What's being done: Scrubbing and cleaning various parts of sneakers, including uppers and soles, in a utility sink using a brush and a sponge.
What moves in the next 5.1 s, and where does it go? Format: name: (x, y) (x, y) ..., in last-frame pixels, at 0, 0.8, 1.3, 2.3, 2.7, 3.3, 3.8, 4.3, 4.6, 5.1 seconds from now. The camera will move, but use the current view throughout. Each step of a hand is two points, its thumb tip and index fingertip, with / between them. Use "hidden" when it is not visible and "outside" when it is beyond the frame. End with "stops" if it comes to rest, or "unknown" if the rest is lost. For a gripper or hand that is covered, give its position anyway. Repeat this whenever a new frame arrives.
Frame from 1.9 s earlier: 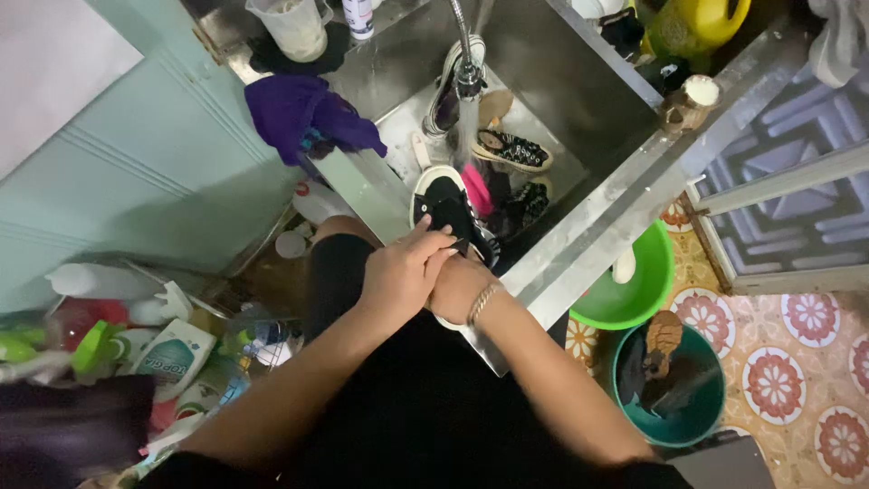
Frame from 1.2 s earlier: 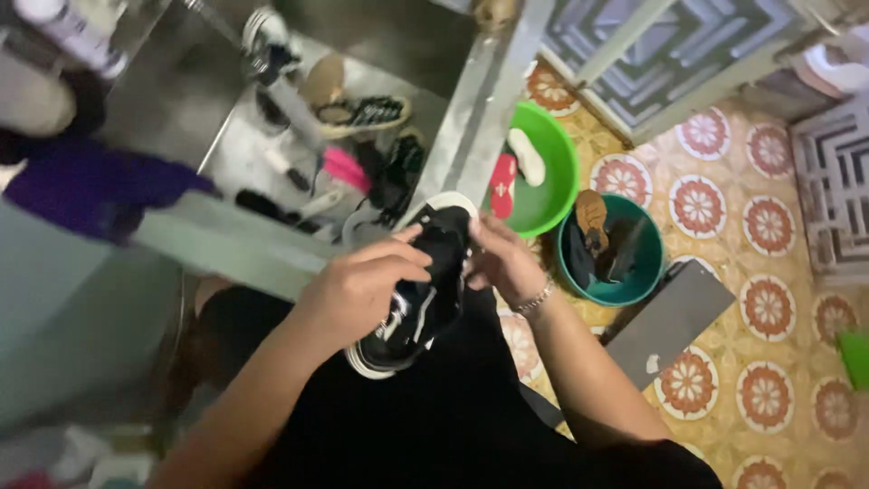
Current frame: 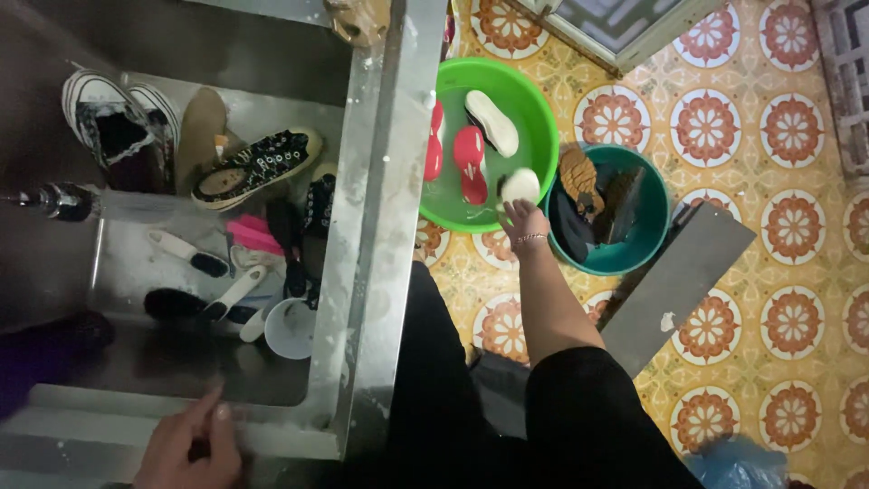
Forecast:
black patterned sneaker with tan sole: (258, 168) (258, 168) (258, 168) (241, 158) (187, 202) (196, 228) (177, 248) (70, 297) (76, 310) hidden
left hand: (220, 408)/(211, 385) (198, 365)/(186, 353) (157, 372)/(139, 360) outside (101, 269)/(148, 258) (212, 317)/(128, 289) (201, 334)/(59, 318) (146, 364)/(18, 371) (146, 378)/(20, 385) outside
right hand: (526, 204)/(517, 197) (447, 239)/(449, 231) (250, 162)/(239, 175) (248, 195)/(237, 185) (229, 267)/(205, 289) (252, 276)/(234, 254) (199, 222)/(183, 216) (237, 183)/(261, 172) (240, 244)/(246, 226) outside/(72, 487)

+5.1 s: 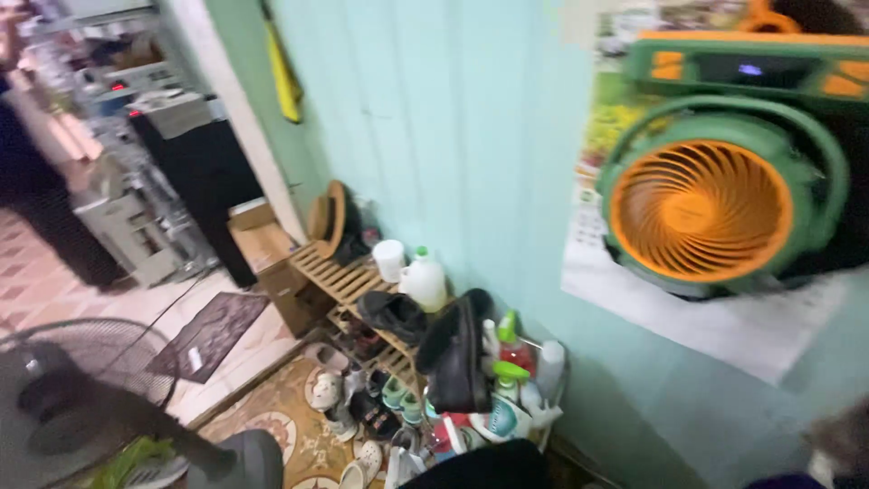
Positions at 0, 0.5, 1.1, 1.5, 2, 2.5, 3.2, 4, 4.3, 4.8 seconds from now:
left hand: (520, 293)/(509, 233) (437, 294)/(413, 254) (462, 277)/(437, 230) (660, 361)/(675, 293) outside/(859, 478) outside/(855, 479) outside/(845, 474) outside outside outside
right hand: (532, 253)/(538, 241) (542, 263)/(540, 246) (556, 266)/(561, 246) (819, 482)/(864, 479) unknown

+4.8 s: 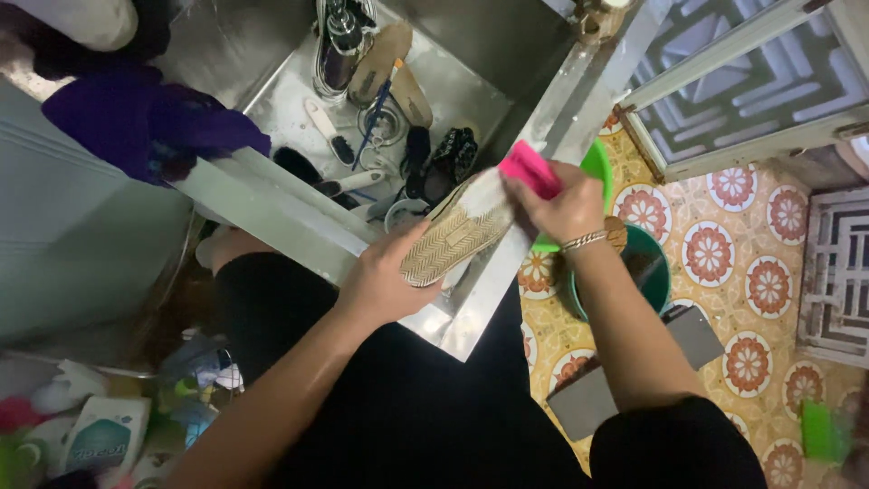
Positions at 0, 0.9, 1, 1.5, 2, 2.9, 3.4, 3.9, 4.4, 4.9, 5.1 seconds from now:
black patterned sneaker with tan sole: (459, 228) (459, 223) (449, 234) (459, 218) (455, 213) (460, 210) (460, 208) (461, 205) (458, 209) (459, 206) (462, 200)
pink scrub brush: (530, 171) (528, 159) (486, 193) (539, 173) (477, 232) (477, 248) (523, 205) (506, 212) (489, 210) (525, 178) (465, 232)
left hand: (437, 276)/(424, 218) (439, 276)/(424, 217) (437, 273)/(421, 214) (439, 270)/(422, 214) (436, 269)/(422, 212) (437, 264)/(423, 204) (442, 257)/(424, 204) stops
right hand: (510, 182)/(526, 176) (504, 168)/(527, 157) (478, 212)/(493, 190) (517, 179)/(535, 172) (466, 247)/(485, 219) (462, 262)/(482, 247) (507, 212)/(527, 217) (492, 220)/(522, 233) (477, 220)/(499, 217) (506, 182)/(529, 178) (455, 248)/(470, 217)

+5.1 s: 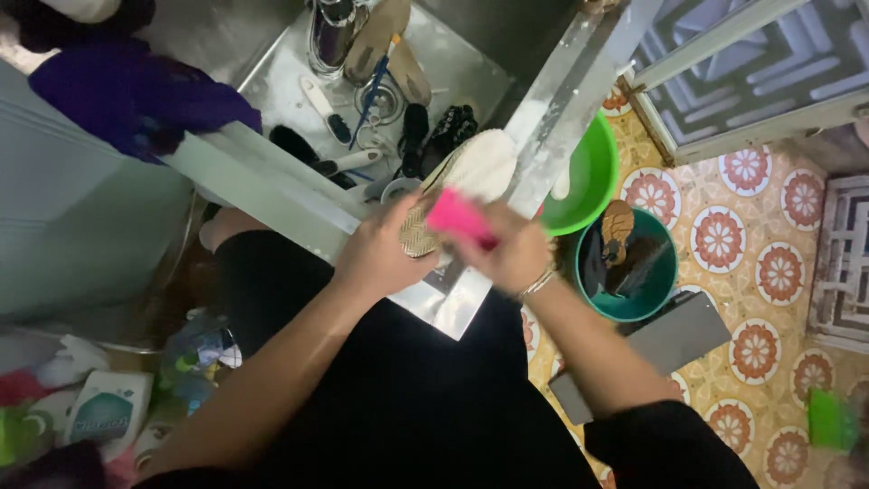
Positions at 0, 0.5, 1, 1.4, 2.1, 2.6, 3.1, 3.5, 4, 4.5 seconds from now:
black patterned sneaker with tan sole: (459, 187) (452, 193) (447, 198) (442, 197) (457, 192) (452, 198) (452, 199) (464, 193) stops
pink scrub brush: (462, 220) (483, 191) (495, 188) (468, 191) (418, 256) (461, 202) (487, 198) (457, 226) (500, 216) (492, 231)
left hand: (441, 252)/(419, 186) (436, 247)/(415, 186) (427, 259)/(419, 188) (432, 258)/(419, 187) (438, 261)/(424, 181) (439, 266)/(428, 182) (439, 267)/(432, 181) stops
right hand: (451, 237)/(467, 205) (467, 207)/(491, 200) (480, 201)/(504, 196) (451, 206)/(479, 203) (410, 279)/(415, 242) (447, 223)/(464, 199) (469, 215)/(485, 195) (449, 244)/(462, 219) (482, 224)/(505, 220) (473, 243)/(501, 244)

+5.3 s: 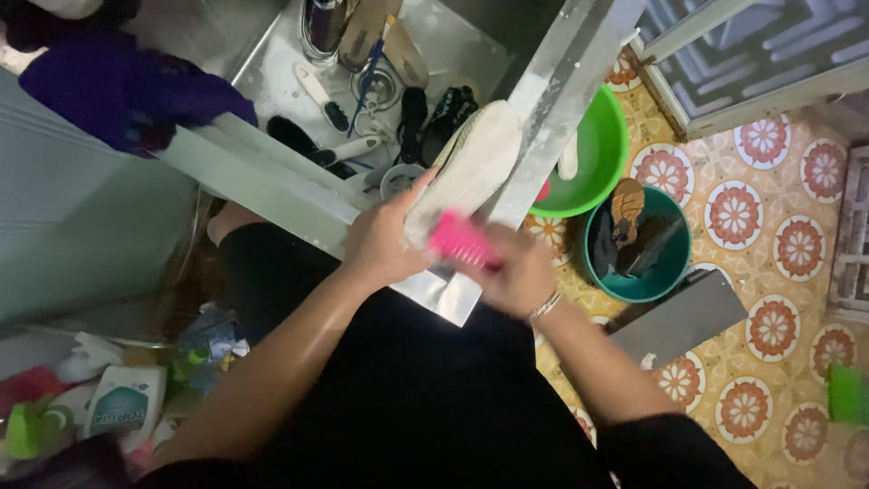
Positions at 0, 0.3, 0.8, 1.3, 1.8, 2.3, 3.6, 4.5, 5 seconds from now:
black patterned sneaker with tan sole: (466, 173) (466, 176) (465, 176) (465, 178) (465, 176) (468, 179) (462, 186) (456, 199) (462, 193)
pink scrub brush: (463, 242) (486, 221) (472, 233) (508, 190) (538, 169) (492, 189) (523, 119) (473, 150) (504, 109)
left hand: (437, 250)/(435, 162) (432, 251)/(439, 164) (435, 250)/(437, 165) (430, 252)/(438, 166) (437, 252)/(438, 165) (437, 253)/(437, 165) (425, 255)/(433, 172) stops
right hand: (448, 262)/(460, 238) (468, 238)/(491, 227) (455, 251)/(472, 223) (489, 202)/(513, 201) (519, 180)/(546, 175) (481, 207)/(499, 177) (505, 134)/(520, 121) (470, 177)/(475, 143) (491, 132)/(498, 124)

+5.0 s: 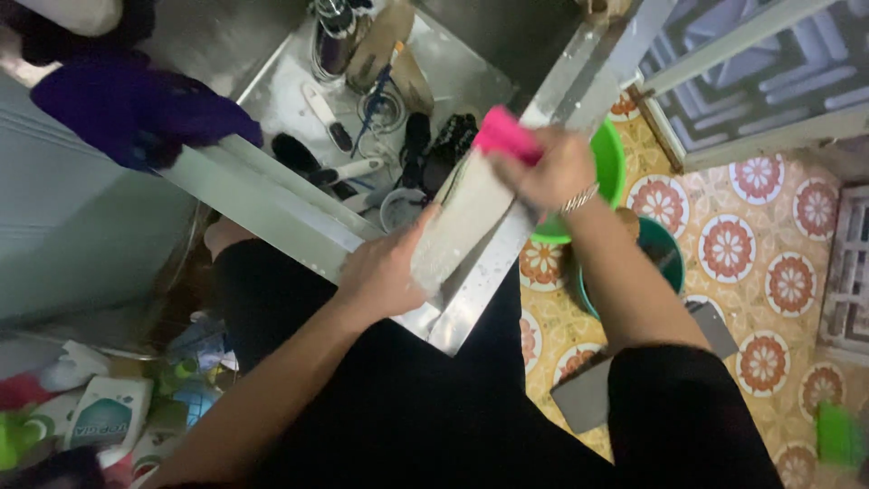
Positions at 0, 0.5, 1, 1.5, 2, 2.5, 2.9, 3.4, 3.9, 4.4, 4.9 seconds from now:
black patterned sneaker with tan sole: (463, 217) (455, 216) (471, 191) (462, 205) (463, 204) (467, 196) (467, 204) (469, 206) (444, 194) (447, 172) (408, 212)
pink scrub brush: (506, 137) (477, 180) (439, 239) (480, 193) (467, 224) (438, 260) (491, 222) (467, 228) (527, 193) (522, 159) (643, 12)
left hand: (421, 276)/(431, 198) (438, 266)/(433, 202) (437, 265)/(438, 202) (442, 270)/(436, 191) (442, 273)/(437, 192) (442, 273)/(443, 196) (439, 280)/(440, 193) (429, 277)/(435, 192) (438, 255)/(414, 186) (437, 243)/(380, 143) (408, 213)/(383, 155)
right hand: (493, 159)/(500, 151) (470, 205)/(476, 185) (429, 263)/(434, 220) (465, 214)/(482, 197) (454, 247)/(464, 212) (434, 288)/(435, 253) (470, 243)/(478, 221) (457, 251)/(472, 214) (512, 188)/(527, 173) (474, 186)/(507, 135) (622, 30)/(644, 11)

